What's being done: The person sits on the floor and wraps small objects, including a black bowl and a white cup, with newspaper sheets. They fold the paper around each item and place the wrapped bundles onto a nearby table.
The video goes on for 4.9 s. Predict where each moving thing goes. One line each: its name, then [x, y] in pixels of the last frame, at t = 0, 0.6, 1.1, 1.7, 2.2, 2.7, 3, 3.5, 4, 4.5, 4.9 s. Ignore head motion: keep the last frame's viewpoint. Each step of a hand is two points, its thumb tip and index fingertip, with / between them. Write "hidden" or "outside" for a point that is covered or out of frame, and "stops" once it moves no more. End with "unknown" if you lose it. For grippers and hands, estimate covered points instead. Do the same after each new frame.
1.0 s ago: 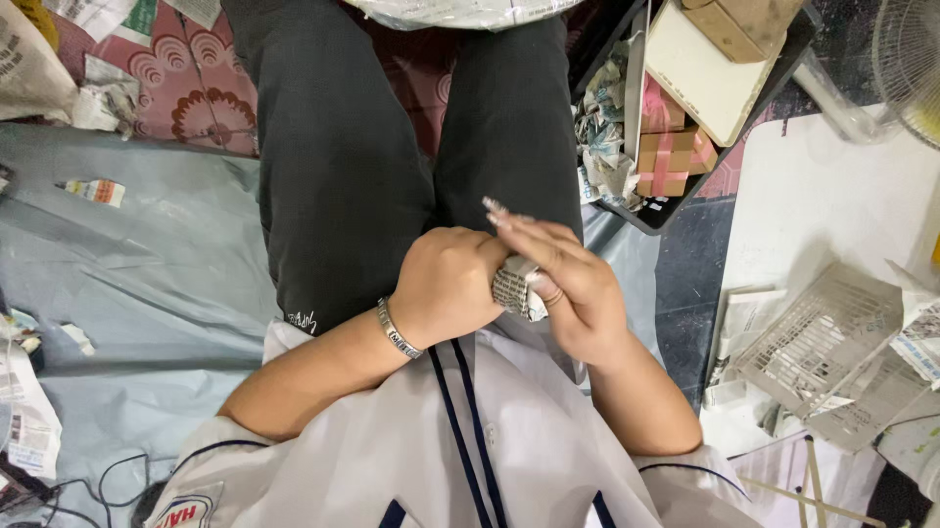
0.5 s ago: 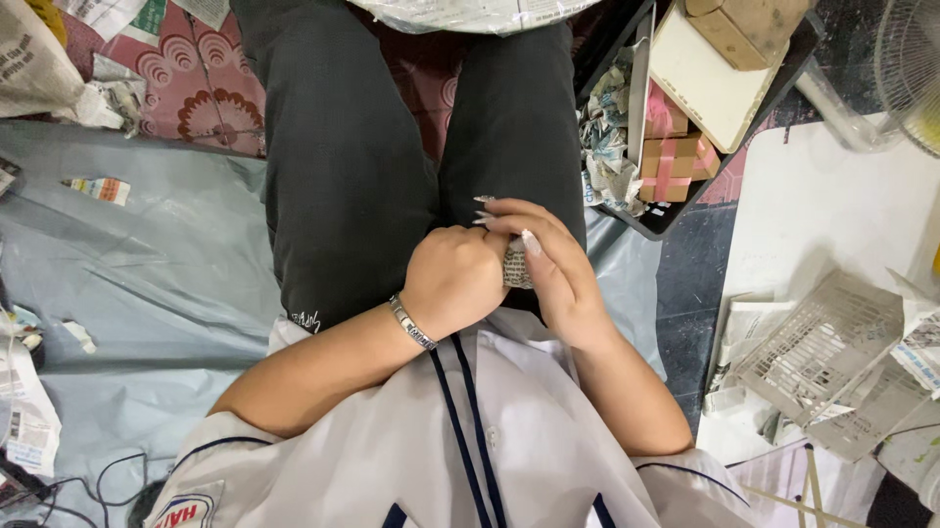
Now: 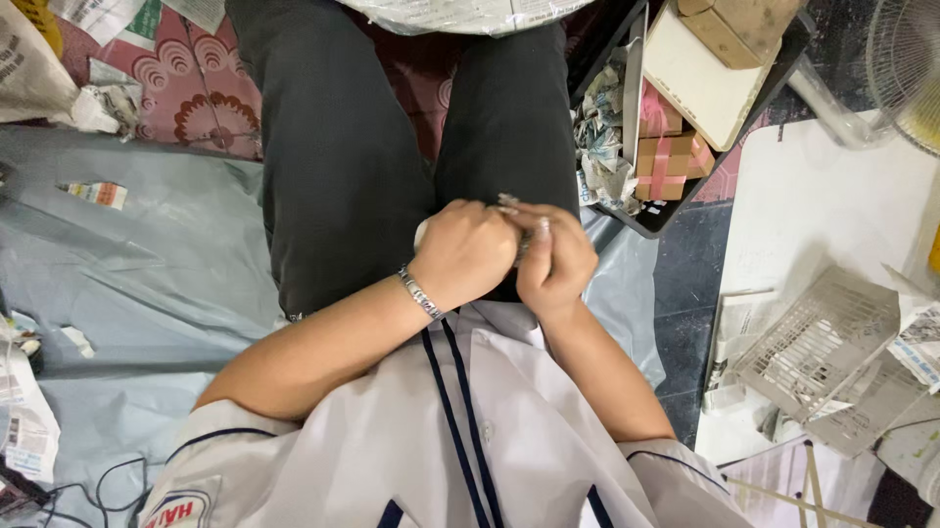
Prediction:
narrow newspaper-wrapped bundle: [517, 246] [497, 236] [494, 308] [490, 303] [485, 288] [485, 273] [485, 263] [485, 245] [439, 185] outside outside
left hand: [509, 240]/[500, 240] [527, 240]/[547, 179] [505, 330]/[498, 308] [514, 324]/[537, 299] [513, 298]/[523, 280] [512, 291]/[520, 279] [506, 304]/[508, 292] [461, 340]/[402, 178] [490, 191]/[470, 142] outside outside
right hand: [544, 222]/[520, 217] [576, 303]/[554, 269] [519, 338]/[560, 233] [486, 330]/[461, 266] [486, 266]/[484, 218] [473, 284]/[470, 238] [471, 296]/[458, 261] [526, 172]/[477, 166] [446, 164]/[397, 141] [571, 157]/[532, 121] [561, 158]/[515, 142]

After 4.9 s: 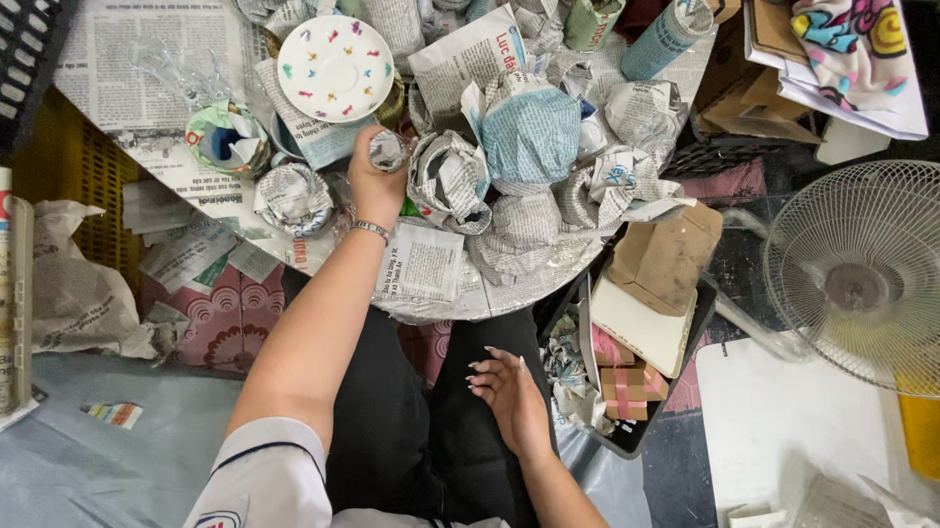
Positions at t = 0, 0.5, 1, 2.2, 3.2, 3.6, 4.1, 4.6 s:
narrow newspaper-wrapped bundle: [386, 151] [382, 168] [378, 186] stops
newspaper sheet with bold blue lettering: [421, 264] [421, 264] [421, 264] [400, 325] [470, 351] [508, 371] [477, 344] [401, 264]
newspaper sheet with dense print: hidden hidden hidden [418, 260] [418, 260] [418, 260] [312, 241] [255, 282]
left hand: [413, 148]/[385, 127] [391, 173]/[397, 113] [397, 261]/[369, 225] [451, 404]/[448, 388] [459, 396]/[468, 378] [393, 277]/[356, 253] [282, 288]/[290, 276] [237, 342]/[244, 326]
right hand: [522, 363]/[488, 351] [511, 362]/[483, 352] [510, 362]/[484, 353] [471, 343]/[467, 318] [491, 353]/[487, 340] [538, 358]/[533, 342] [500, 343]/[503, 321] [373, 314]/[379, 251]

